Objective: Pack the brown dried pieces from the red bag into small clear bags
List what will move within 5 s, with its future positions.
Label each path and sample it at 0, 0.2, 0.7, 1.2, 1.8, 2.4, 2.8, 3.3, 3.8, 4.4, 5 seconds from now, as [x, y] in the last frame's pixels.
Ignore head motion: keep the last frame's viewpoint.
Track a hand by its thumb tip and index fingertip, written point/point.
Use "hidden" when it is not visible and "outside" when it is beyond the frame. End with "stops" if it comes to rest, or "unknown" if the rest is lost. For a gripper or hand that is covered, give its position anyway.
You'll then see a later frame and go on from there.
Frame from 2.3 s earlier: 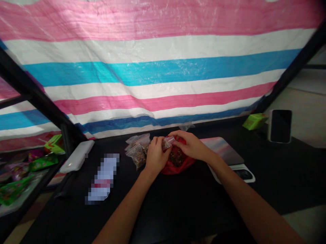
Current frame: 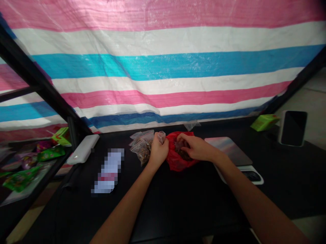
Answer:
small clear zip bag: [161, 138] [162, 138] [162, 138] [162, 138] [162, 138] [161, 139] [161, 137] [177, 148] [167, 142] [164, 140] [165, 140]
small clear plastic scoop cup: [179, 145] [179, 145] [181, 144] [176, 146] [180, 145] [185, 144] [189, 140] [189, 144] [182, 145] [181, 143] [182, 140]
red plastic bag of brown dried pieces: [180, 152] [181, 152] [184, 148] [182, 151] [181, 153] [181, 152] [184, 144] [184, 144] [179, 142] stops
left hand: [167, 139]/[165, 138] [170, 139]/[165, 137] [171, 149]/[166, 137] [172, 146]/[165, 136] [174, 146]/[166, 137] [167, 140]/[165, 139] [167, 137]/[164, 140] [181, 149]/[178, 149] [174, 149]/[171, 143] [174, 147]/[169, 137] [174, 143]/[168, 138]
right hand: [184, 149]/[177, 144] [184, 148]/[178, 143] [186, 148]/[180, 144] [181, 151]/[175, 145] [186, 149]/[177, 145] [193, 146]/[182, 143] [193, 143]/[188, 137] [196, 146]/[185, 144] [186, 151]/[181, 143] [184, 148]/[180, 140] [184, 145]/[181, 139]

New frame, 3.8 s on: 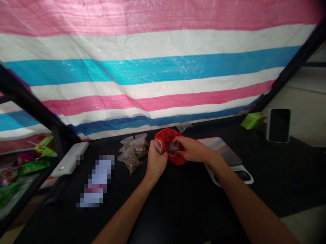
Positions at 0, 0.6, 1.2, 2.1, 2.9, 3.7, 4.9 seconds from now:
small clear zip bag: [158, 146] [155, 144] [156, 144] [159, 148] [160, 147] [152, 144] [153, 145]
small clear plastic scoop cup: [174, 148] [173, 146] [173, 143] [165, 146] [171, 137] [174, 143] [171, 148]
left hand: [165, 152]/[162, 146] [165, 150]/[160, 141] [165, 147]/[160, 142] [165, 148]/[163, 143] [166, 145]/[162, 145] [163, 147]/[154, 140] [161, 147]/[155, 138]
right hand: [178, 153]/[173, 146] [176, 151]/[172, 143] [176, 148]/[173, 141] [171, 148]/[161, 144] [176, 140]/[171, 134] [180, 146]/[172, 141] [176, 152]/[170, 148]

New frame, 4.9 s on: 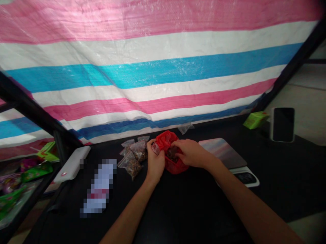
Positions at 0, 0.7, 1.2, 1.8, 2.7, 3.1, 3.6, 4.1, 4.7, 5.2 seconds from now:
small clear plastic scoop cup: [174, 150] [166, 145] [166, 144] [181, 145] [172, 147] [175, 144] [166, 148] [175, 139] [174, 149] [171, 149]
red plastic bag of brown dried pieces: [171, 152] [175, 153] [175, 153] [175, 153] [170, 146] [171, 145] [171, 145] [171, 145] [174, 145] [177, 148]
left hand: [163, 149]/[157, 140] [166, 148]/[164, 143] [165, 148]/[161, 144] [160, 144]/[154, 142] [167, 154]/[159, 145] [164, 150]/[158, 145] [169, 149]/[165, 146] [164, 150]/[162, 149] [165, 151]/[158, 146] [164, 151]/[158, 146]
right hand: [179, 154]/[173, 151] [173, 148]/[168, 142] [174, 146]/[166, 140] [187, 147]/[182, 144] [176, 150]/[171, 146] [177, 148]/[173, 143] [172, 149]/[163, 145] [180, 140]/[171, 136] [177, 152]/[170, 147] [173, 153]/[169, 147]

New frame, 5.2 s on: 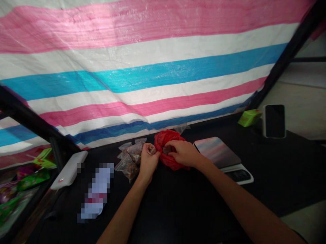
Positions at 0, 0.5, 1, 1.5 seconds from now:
small clear plastic scoop cup: [167, 150] [163, 143] [164, 137] hidden
right hand: [170, 154]/[165, 148] [168, 146]/[164, 139] [170, 141]/[162, 135] [162, 158]/[157, 151]

